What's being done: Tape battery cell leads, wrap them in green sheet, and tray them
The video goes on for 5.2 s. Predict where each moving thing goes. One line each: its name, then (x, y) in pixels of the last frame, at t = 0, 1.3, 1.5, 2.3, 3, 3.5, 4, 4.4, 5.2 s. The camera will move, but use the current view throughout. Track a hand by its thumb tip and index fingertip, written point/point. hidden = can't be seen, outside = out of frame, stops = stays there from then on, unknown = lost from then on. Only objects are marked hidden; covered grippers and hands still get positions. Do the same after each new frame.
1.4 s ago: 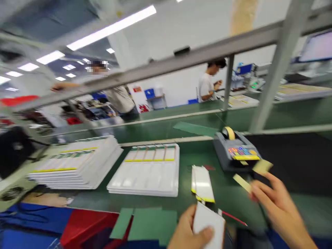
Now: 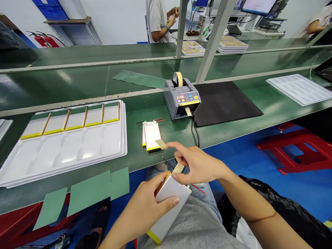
silver battery pack with yellow edge: (169, 207) (169, 188) (168, 187) (166, 199) (158, 206) (157, 202) (158, 188) (159, 189) (165, 197)
piece of beige tape: (178, 169) (172, 177) (173, 176) (167, 176) (164, 174) (159, 176) (160, 177) (160, 184) (164, 195)
piece of beige tape: (161, 144) (175, 139) (171, 139) (172, 127) (183, 178) (177, 174) (173, 173) (174, 176) (177, 185)
left hand: (178, 197)/(177, 178) (172, 191)/(170, 171) (171, 192)/(169, 173) (172, 194)/(168, 171) (170, 196)/(168, 178) (163, 191)/(159, 173) (163, 188)/(159, 172) (161, 191)/(158, 177) (166, 199)/(162, 187)
right hand: (175, 175)/(164, 147) (174, 173)/(173, 147) (175, 171)/(171, 146) (177, 162)/(172, 140) (180, 188)/(189, 175) (174, 184)/(171, 158) (173, 174)/(173, 172) (175, 178)/(176, 176) (175, 188)/(174, 179)

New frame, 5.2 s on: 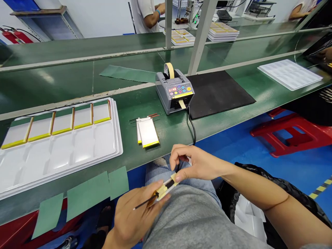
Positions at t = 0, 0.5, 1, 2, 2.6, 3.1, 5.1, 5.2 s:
silver battery pack with yellow edge: (163, 192) (154, 195) (128, 211) (116, 218) (122, 237) (140, 218) outside outside
green insulating sheet: (118, 183) (118, 183) (118, 183) (117, 186) (125, 200) (152, 198) hidden hidden
piece of beige tape: (162, 190) (152, 186) hidden hidden hidden hidden hidden hidden
piece of beige tape: (175, 178) (165, 181) hidden hidden hidden hidden hidden hidden
left hand: (164, 193)/(160, 183) (159, 195)/(151, 183) (131, 197)/(131, 193) (114, 196)/(119, 203) (123, 218)/(123, 201) (149, 213)/(130, 180) outside outside
right hand: (173, 182)/(172, 173) (163, 189)/(162, 182) (130, 194)/(134, 189) (118, 193)/(126, 188) (130, 202)/(131, 182) (142, 189)/(153, 183) unknown

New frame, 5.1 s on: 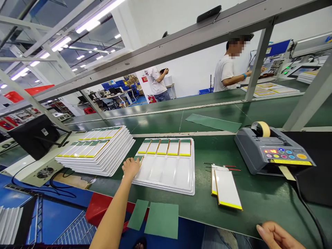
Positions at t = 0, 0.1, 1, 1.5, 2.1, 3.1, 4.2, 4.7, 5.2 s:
silver battery pack with yellow edge: (133, 169) (131, 170) (137, 163) stops
silver battery pack with yellow edge: (227, 189) (227, 189) (224, 178) (211, 199) outside outside outside outside outside
piece of beige tape: (286, 173) (286, 173) (307, 184) outside (268, 200) (249, 198) (269, 206) (254, 206) (285, 239)
piece of beige tape: hidden hidden hidden (288, 167) outside outside outside outside outside
left hand: (138, 160)/(133, 157) (141, 158)/(133, 155) (230, 187)/(218, 163) (209, 192)/(209, 188) outside outside outside outside outside

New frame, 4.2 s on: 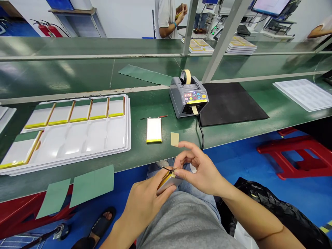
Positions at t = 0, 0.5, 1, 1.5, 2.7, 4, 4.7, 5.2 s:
silver battery pack with yellow edge: (169, 183) (165, 183) (161, 204) (157, 210) (158, 185) (151, 191) (104, 210) (98, 213)
piece of beige tape: (175, 139) (166, 144) (179, 156) (184, 188) (172, 175) (162, 180) hidden hidden
piece of beige tape: (173, 174) (170, 175) (167, 176) (166, 180) (161, 179) (149, 181) hidden hidden
left hand: (172, 186)/(170, 169) (170, 187)/(168, 174) (172, 194)/(170, 181) (169, 199)/(169, 189) (162, 188)/(156, 180) (154, 191)/(149, 181) (110, 195)/(107, 197) (104, 197)/(104, 198)
right hand: (176, 172)/(176, 147) (173, 175)/(169, 151) (182, 161)/(185, 159) (180, 194)/(191, 180) (174, 174)/(175, 178) (164, 185)/(158, 180) (108, 198)/(112, 185) (104, 198)/(109, 185)

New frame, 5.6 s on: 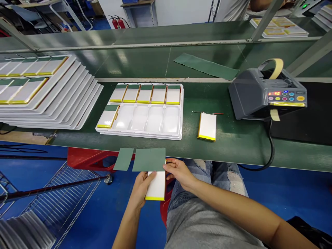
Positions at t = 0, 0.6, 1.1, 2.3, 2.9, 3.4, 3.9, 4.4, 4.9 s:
silver battery pack with yellow edge: (156, 183) (163, 206) (198, 200) (109, 114) (118, 118) (119, 116) (125, 115) stops
silver battery pack with yellow edge: (207, 127) (207, 127) (207, 127) (207, 127) (207, 127) (207, 127) (208, 122) (202, 153) (215, 178)
green insulating sheet: (157, 160) (170, 178) (211, 197) (116, 106) (123, 109) (122, 107) (127, 106) stops
piece of beige tape: (275, 115) (275, 115) (275, 115) (275, 115) (275, 115) (275, 115) (277, 112) (310, 116) (319, 116)
piece of beige tape: hidden hidden hidden hidden hidden hidden hidden (283, 109) (281, 126)
left hand: (158, 169)/(155, 173) (165, 194)/(160, 176) (205, 208)/(194, 170) (117, 105)/(111, 101) (123, 109)/(116, 107) (130, 111)/(123, 105) (217, 128)/(209, 111) (217, 145)/(210, 143) (239, 167)/(218, 151)
right hand: (162, 165)/(163, 162) (181, 191)/(177, 166) (204, 186)/(209, 186) (226, 145)/(226, 146) (225, 143)/(225, 145) (228, 144)/(227, 146) (289, 114)/(274, 122) (300, 123)/(292, 123) (290, 127)/(302, 121)

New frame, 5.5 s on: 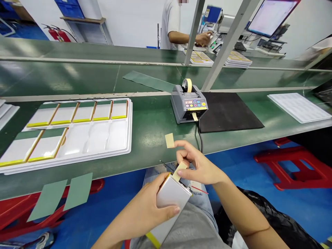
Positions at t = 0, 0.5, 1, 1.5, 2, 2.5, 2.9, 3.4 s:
silver battery pack with yellow edge: (169, 211) (168, 212) (167, 207) (164, 190) (165, 188) (166, 188) (165, 185) (173, 204)
piece of beige tape: (170, 140) (166, 144) (165, 142) (173, 153) (170, 147) (168, 146) (166, 149) (158, 144)
piece of beige tape: (179, 172) (177, 172) (174, 170) (169, 171) (169, 179) (170, 179) (169, 177) (173, 199)
left hand: (180, 209)/(179, 178) (179, 208)/(177, 177) (175, 202)/(173, 178) (170, 197)/(168, 180) (167, 196)/(164, 164) (168, 197)/(170, 171) (168, 193)/(169, 176) (175, 211)/(177, 204)
right hand: (176, 174)/(170, 149) (175, 176)/(169, 151) (174, 179)/(167, 147) (171, 176)/(172, 155) (171, 180)/(171, 155) (173, 177)/(170, 153) (175, 176)/(168, 154) (176, 203)/(159, 150)

